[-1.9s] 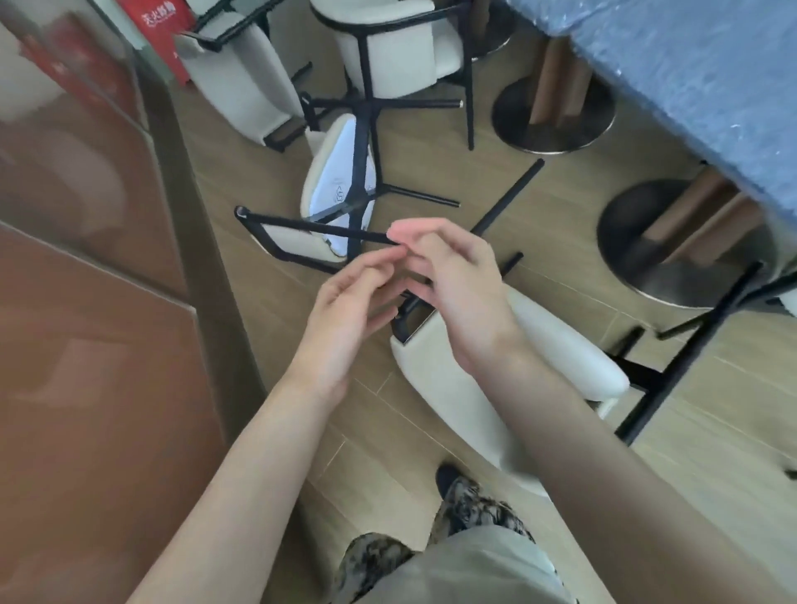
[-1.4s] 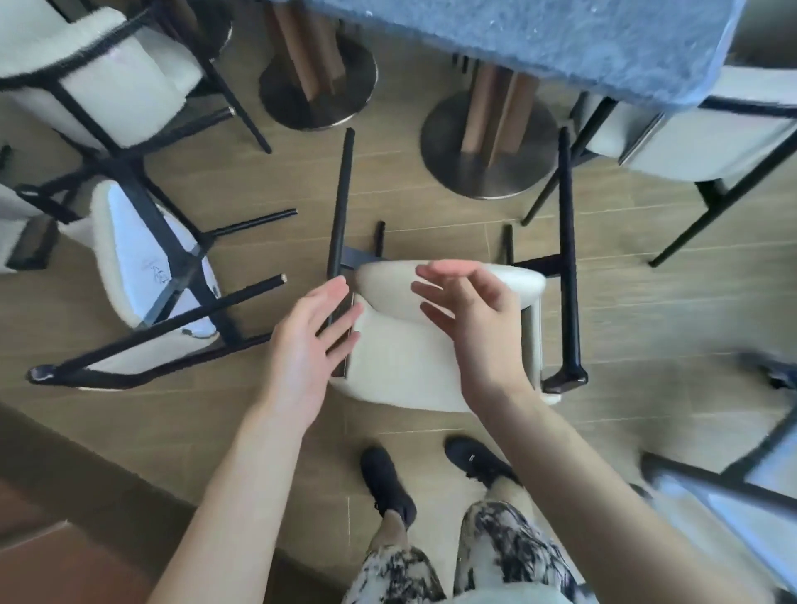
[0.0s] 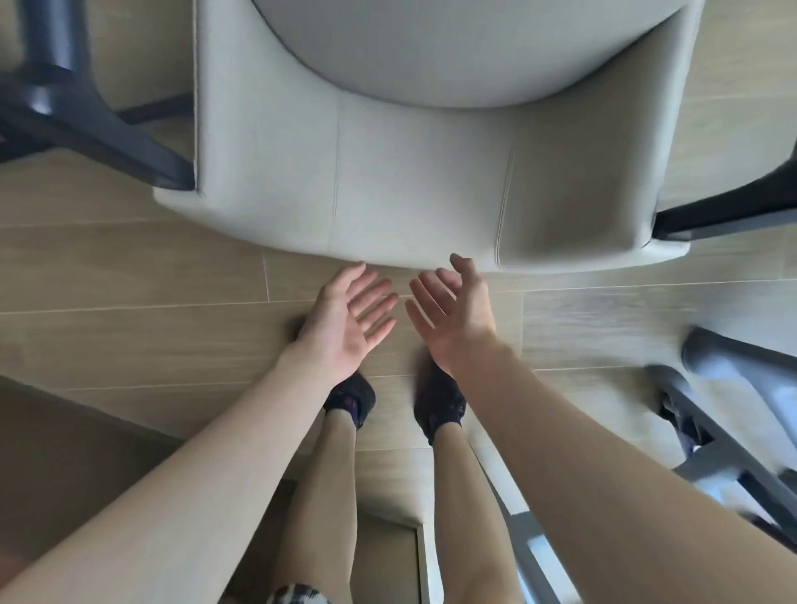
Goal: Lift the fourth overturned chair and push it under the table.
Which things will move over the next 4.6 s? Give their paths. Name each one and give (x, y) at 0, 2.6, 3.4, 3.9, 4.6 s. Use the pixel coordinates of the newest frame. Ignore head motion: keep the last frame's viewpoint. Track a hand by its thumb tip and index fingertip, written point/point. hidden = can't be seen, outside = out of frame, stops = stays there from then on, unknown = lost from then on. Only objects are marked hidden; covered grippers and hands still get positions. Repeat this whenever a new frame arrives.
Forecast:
beige armchair with black legs: (436, 112) (412, 152) outside outside hidden
left hand: (366, 265)/(384, 274) (300, 260)/(333, 248) outside/(305, 68) outside unknown
right hand: (444, 259)/(429, 271) (397, 312)/(397, 295) (496, 158)/(420, 9) (469, 148)/outside unknown

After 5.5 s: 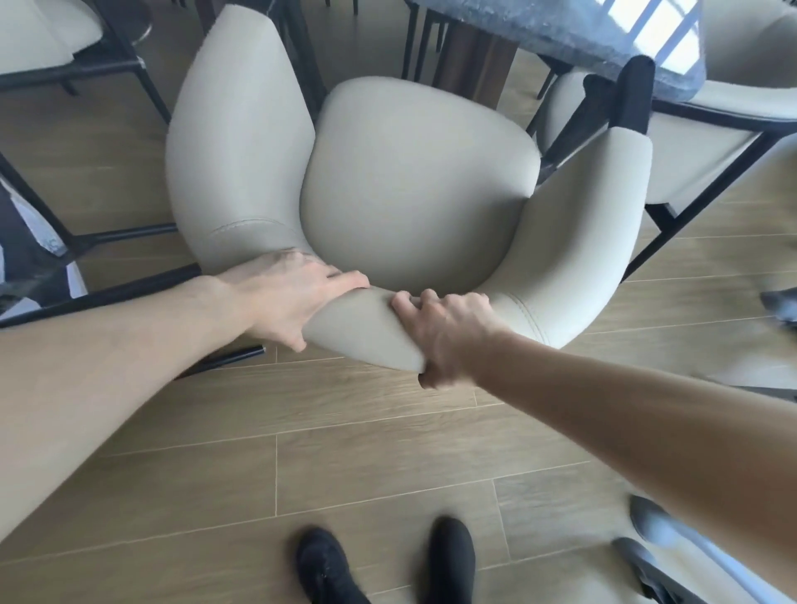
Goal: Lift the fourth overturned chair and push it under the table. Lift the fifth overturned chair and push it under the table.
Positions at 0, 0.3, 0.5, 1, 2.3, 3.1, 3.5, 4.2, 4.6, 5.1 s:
beige armchair with black legs: (417, 218) (403, 219) (396, 227) (411, 192) (421, 147) (395, 119) (389, 105) (383, 100) outside outside
left hand: (303, 344)/(363, 283) (291, 346)/(348, 298) (276, 357)/(341, 304) (313, 267)/(370, 221) (359, 223)/(399, 161) (337, 207)/(376, 169) (331, 196)/(365, 162) (321, 189)/(360, 152) (309, 92)/(328, 70) outside
right hand: (425, 377)/(408, 299) (414, 388)/(395, 313) (408, 399)/(386, 317) (420, 321)/(417, 246) (408, 231)/(435, 189) (406, 231)/(432, 187) (398, 223)/(432, 187) (384, 224)/(413, 181) (330, 133)/(338, 88) outside

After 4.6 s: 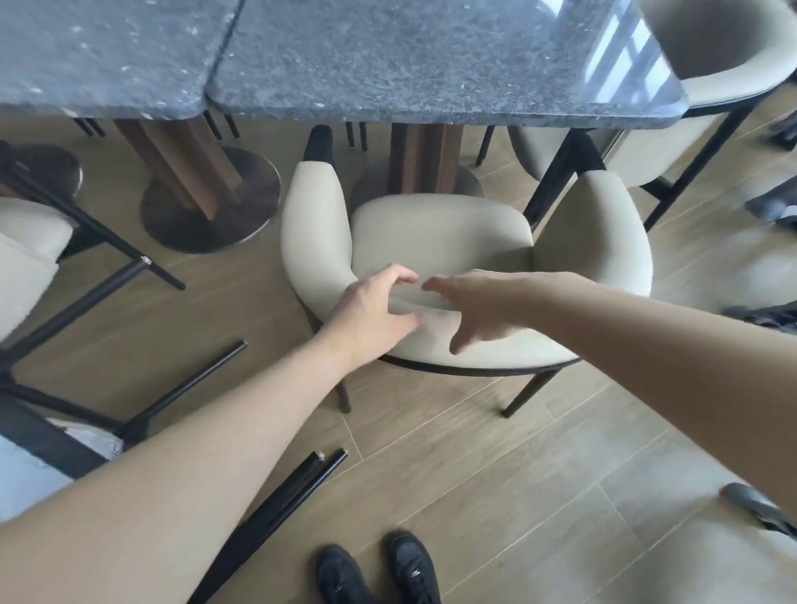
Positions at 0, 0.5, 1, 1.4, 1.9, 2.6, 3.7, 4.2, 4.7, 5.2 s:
left hand: (411, 312)/(413, 278) (40, 216)/(42, 179) unknown
right hand: (446, 342)/(417, 280) (56, 229)/(6, 225) unknown

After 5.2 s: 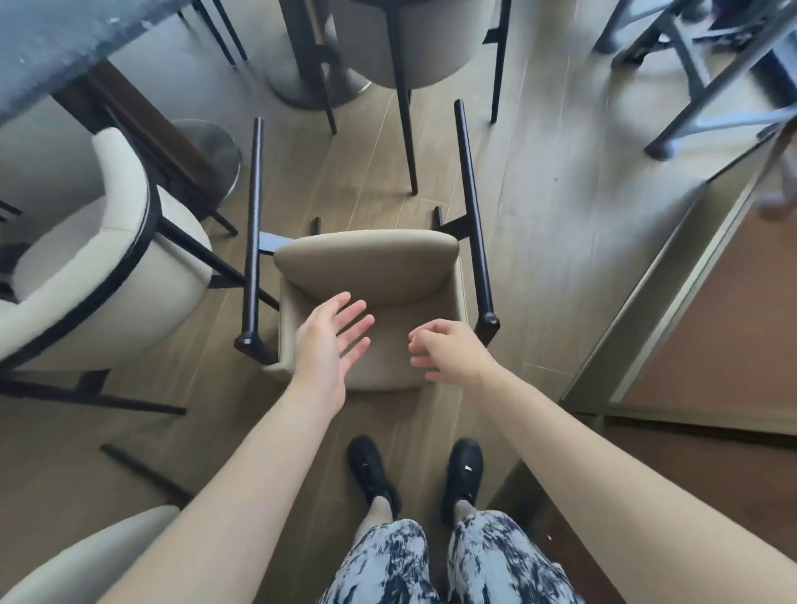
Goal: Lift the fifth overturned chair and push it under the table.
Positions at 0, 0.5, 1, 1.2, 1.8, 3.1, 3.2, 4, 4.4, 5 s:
beige armchair with black legs: (371, 299) (371, 299) (371, 299) (371, 299) (376, 348) (344, 286) (344, 280) (329, 163) (333, 157) (326, 171)
left hand: (337, 305)/(348, 297) (346, 373)/(358, 371) (364, 398)/(372, 403) (363, 393)/(369, 400) (346, 371)/(347, 375) (308, 346)/(302, 368) (306, 345)/(293, 364) (283, 248)/(274, 202) (280, 239)/(285, 183) (282, 259)/(279, 214)
right hand: (419, 343)/(407, 344) (406, 403)/(401, 406) (405, 423)/(407, 427) (390, 408)/(398, 414) (416, 365)/(423, 372) (410, 325)/(425, 349) (404, 318)/(421, 339) (387, 188)/(406, 211) (383, 191)/(383, 165) (395, 243)/(377, 208)

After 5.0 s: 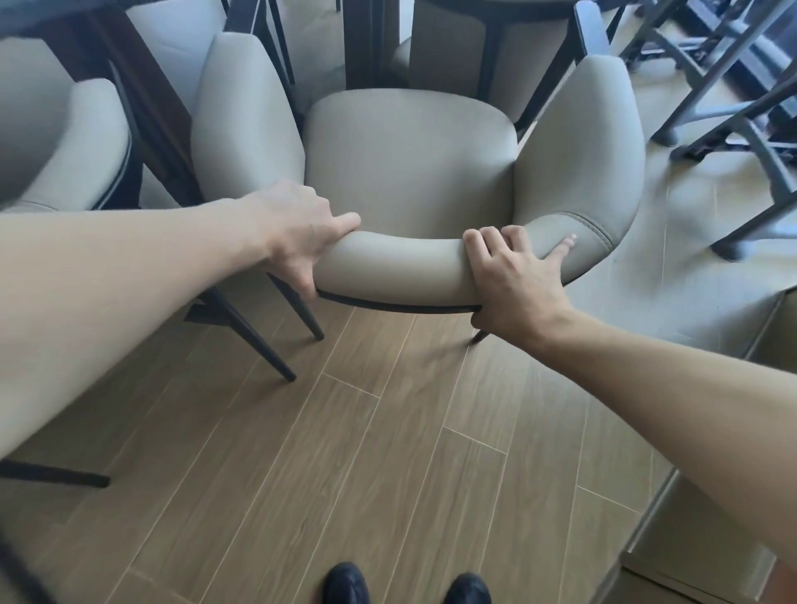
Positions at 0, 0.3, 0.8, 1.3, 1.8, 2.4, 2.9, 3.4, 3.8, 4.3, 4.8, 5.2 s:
beige armchair with black legs: (411, 187) (397, 214) (427, 248) (432, 288) (399, 257) (374, 188) (365, 155) (369, 154) (344, 141) (333, 131) (326, 136) (315, 124)
left hand: (315, 307)/(326, 236) (336, 354)/(337, 282) (392, 394)/(398, 334) (448, 445)/(439, 374) (405, 376)/(384, 301) (404, 254)/(372, 201) (406, 190)/(379, 145) (441, 186)/(407, 130) (403, 174)/(372, 116) (392, 158)/(364, 98) (389, 157)/(360, 101) (375, 133)/(346, 80)
right hand: (495, 313)/(478, 255) (513, 341)/(494, 280) (597, 384)/(563, 314) (650, 380)/(585, 314) (576, 308)/(528, 262) (522, 194)/(474, 161) (502, 147)/(446, 114) (499, 143)/(451, 114) (465, 132)/(424, 97) (453, 117)/(409, 82) (451, 119)/(406, 85) (431, 99)/(389, 69)

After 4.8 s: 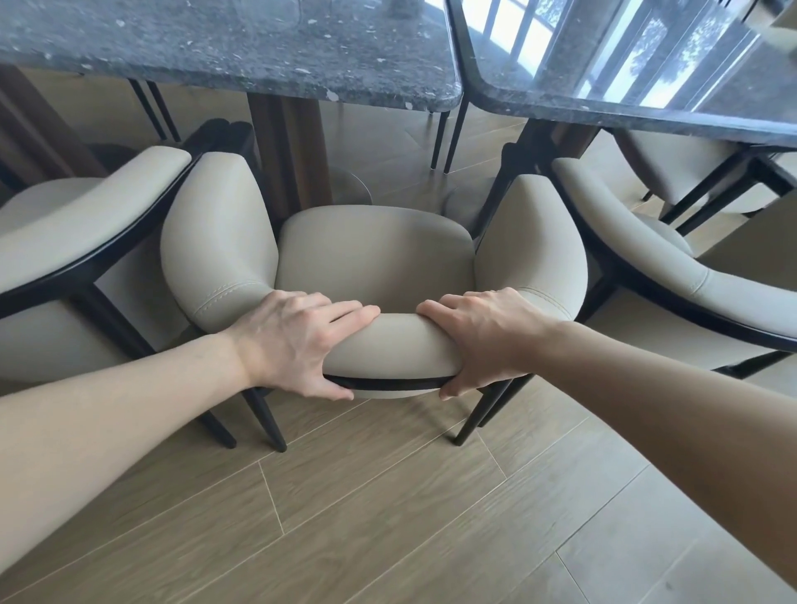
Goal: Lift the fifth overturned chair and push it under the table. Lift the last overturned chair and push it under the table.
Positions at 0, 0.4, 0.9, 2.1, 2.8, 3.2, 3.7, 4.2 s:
beige armchair with black legs: (374, 276) (375, 257) (378, 257) (383, 253) (413, 259) stops
left hand: (340, 396)/(357, 312) (347, 357)/(362, 278) (374, 349)/(373, 281) (377, 366)/(378, 300) unknown
right hand: (442, 401)/(425, 320) (434, 361)/(419, 291) (434, 363)/(418, 292) (418, 327)/(426, 289) unknown

